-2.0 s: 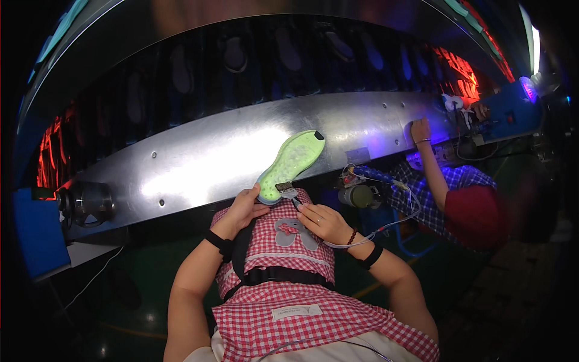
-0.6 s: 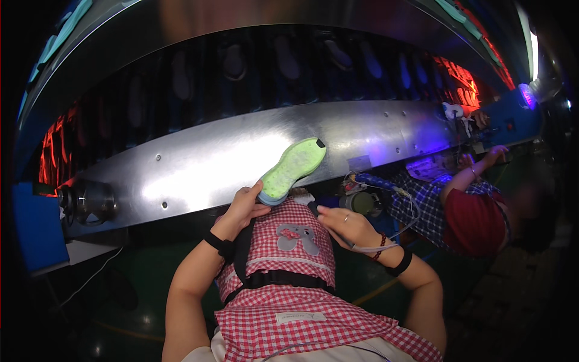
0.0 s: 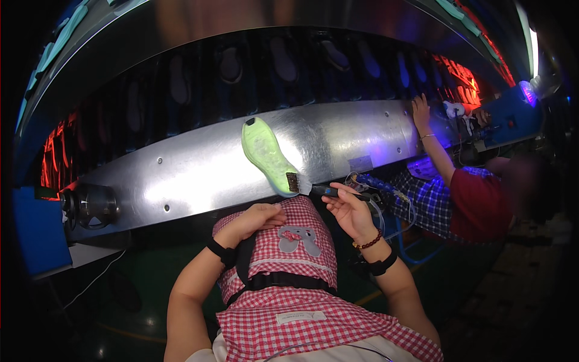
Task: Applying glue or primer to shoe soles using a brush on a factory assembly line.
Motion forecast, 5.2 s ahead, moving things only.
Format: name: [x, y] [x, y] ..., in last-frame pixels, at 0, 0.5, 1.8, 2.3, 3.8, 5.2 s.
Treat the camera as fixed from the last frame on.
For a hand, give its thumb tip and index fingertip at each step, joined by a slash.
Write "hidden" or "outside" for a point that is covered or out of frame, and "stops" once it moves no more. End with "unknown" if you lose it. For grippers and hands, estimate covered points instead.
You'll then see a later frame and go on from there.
green shoe sole: [270, 157] [269, 163] [276, 145] [269, 139] stops
black-handled glue brush: [318, 190] [322, 191] [286, 189] [297, 188] [327, 173] [296, 195]
left hand: [275, 201]/[281, 211] [225, 148]/[217, 147] [249, 173]/[259, 175] [247, 173]/[256, 172] [247, 173]/[255, 173] [249, 177]/[256, 175]
right hand: [342, 191]/[331, 184] [344, 194]/[334, 186] [299, 218]/[293, 206] [309, 218]/[304, 206] [339, 182]/[336, 170] [304, 223]/[300, 217]

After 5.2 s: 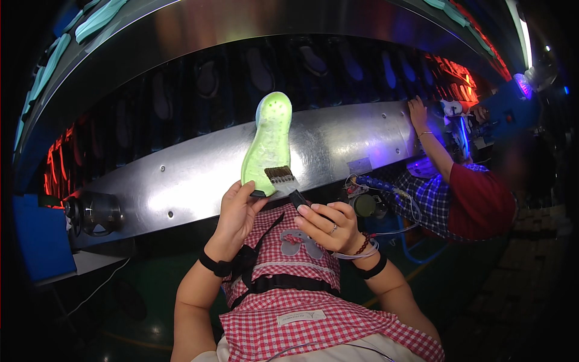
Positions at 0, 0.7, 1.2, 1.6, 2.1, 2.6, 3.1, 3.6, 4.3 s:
green shoe sole: [268, 145] [323, 141] [331, 142] stops
black-handled glue brush: [297, 198] [374, 168] [360, 160] [354, 157] [361, 160] [356, 161] [329, 158] [295, 178] [269, 158]
turquoise shoe sole: [100, 18] [100, 18] [100, 18] [97, 4] outside outside [169, 35] [228, 191] [244, 189]
left hand: [251, 182]/[258, 180] [312, 163]/[313, 167] [105, 35]/[114, 11] [92, 41]/[90, 28] outside outside [122, 132]/[138, 110] [199, 186]/[238, 173] [196, 183]/[249, 165]
right hand: [305, 226]/[301, 219] [387, 181]/[384, 167] [369, 168]/[372, 160] [363, 164]/[365, 157] [370, 166]/[366, 155] [362, 168]/[361, 157] [331, 170]/[332, 164] [302, 189]/[297, 181] [269, 158]/[264, 151]

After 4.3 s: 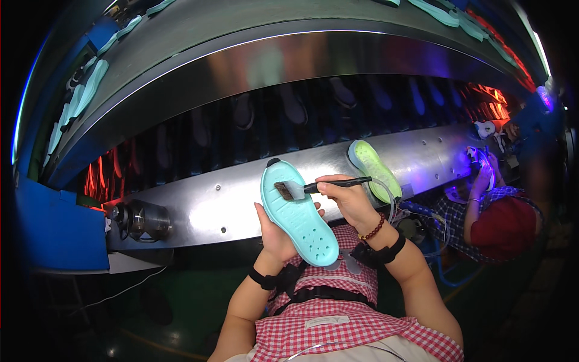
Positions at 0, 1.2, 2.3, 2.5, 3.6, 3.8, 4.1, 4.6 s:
black-handled glue brush: [321, 186] [313, 213] [317, 224] [329, 242] [343, 241] [349, 232] [355, 257] [315, 241]
turquoise shoe sole: [298, 213] [275, 207] [251, 172] [273, 174] [294, 228] [288, 226] [272, 228] [267, 214]
left hand: [253, 205]/[302, 192] [230, 210]/[268, 185] [217, 217]/[253, 179] [240, 211]/[274, 189] [250, 226]/[279, 221] [235, 225]/[268, 223] [205, 208]/[246, 207] [222, 210]/[263, 188]
right hand: [322, 186]/[316, 180] [313, 222]/[306, 208] [321, 232]/[314, 221] [326, 247]/[317, 234] [350, 250]/[341, 241] [353, 250]/[346, 238] [355, 262]/[349, 251] [307, 245]/[303, 233]

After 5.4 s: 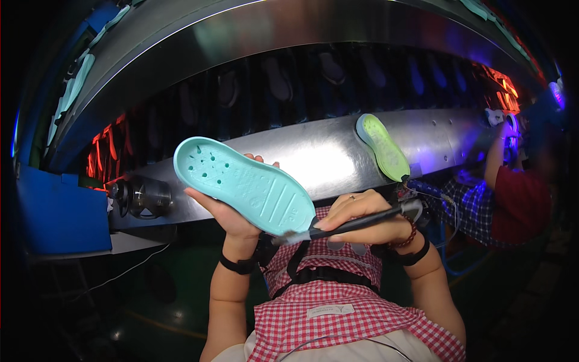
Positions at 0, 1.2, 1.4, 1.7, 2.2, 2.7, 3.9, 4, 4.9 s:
black-handled glue brush: [337, 228] [327, 207] [330, 210] [341, 227] [355, 235] [366, 213] [376, 176] [374, 175] [365, 161]
turquoise shoe sole: [245, 186] [251, 141] [258, 133] [286, 142] [318, 200] [309, 200] [118, 51] [107, 49] hidden
left hand: [186, 191]/[232, 147] [214, 181]/[256, 145] [216, 177]/[258, 144] [239, 162]/[283, 149] [291, 189]/[308, 195] [285, 194]/[301, 199] [79, 101]/[102, 63] [72, 96]/[89, 59] outside
right hand: [334, 235]/[324, 222] [326, 221]/[317, 206] [326, 229]/[316, 215] [336, 246]/[327, 232] [354, 242]/[340, 237] [365, 221]/[352, 215] [385, 178]/[378, 169] [382, 176]/[375, 167] [372, 160]/[364, 153]

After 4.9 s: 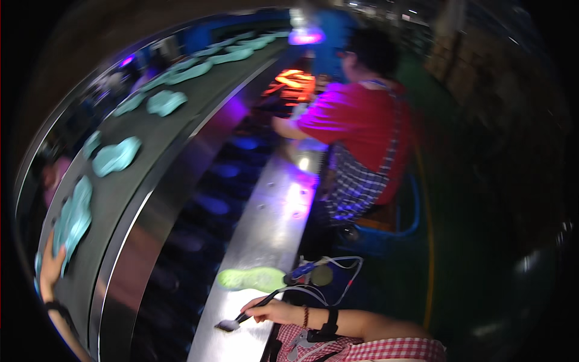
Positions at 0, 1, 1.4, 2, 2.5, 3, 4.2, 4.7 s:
black-handled glue brush: [246, 315] [257, 298] [249, 298] [252, 333] [222, 360] outside outside outside
turquoise shoe sole: [61, 237] [75, 265] [105, 360] outside outside outside outside outside
left hand: [60, 247]/[53, 230] [119, 209]/[115, 190] outside outside outside outside outside outside
right hand: [247, 311]/[240, 311] [248, 306]/[240, 304] [252, 292]/[243, 290] [257, 332]/[246, 328] outside/[217, 358] outside outside outside

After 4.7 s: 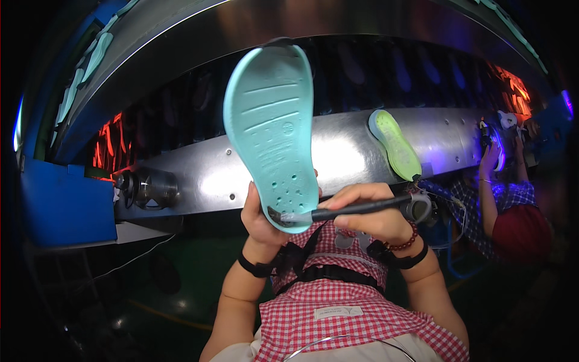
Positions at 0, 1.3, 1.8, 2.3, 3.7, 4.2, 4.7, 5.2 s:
black-handled glue brush: [335, 212] [372, 207] [349, 200] [344, 192] [323, 203] [322, 199] [334, 219] [338, 209]
turquoise shoe sole: [273, 138] [304, 186] [277, 186] [291, 183] [276, 181] [280, 183] [272, 176] [250, 172]
left hand: [233, 183]/[277, 150] [246, 188]/[283, 186] [233, 161]/[282, 154] [239, 163]/[294, 150] [221, 174]/[268, 150] [229, 175]/[269, 153] [212, 175]/[259, 140] [183, 185]/[233, 135]
right hand: [338, 223]/[330, 207] [374, 218]/[362, 206] [349, 214]/[339, 197] [343, 201]/[334, 187] [316, 211]/[308, 196] [318, 209]/[310, 194] [326, 225]/[317, 211] [338, 223]/[329, 210]

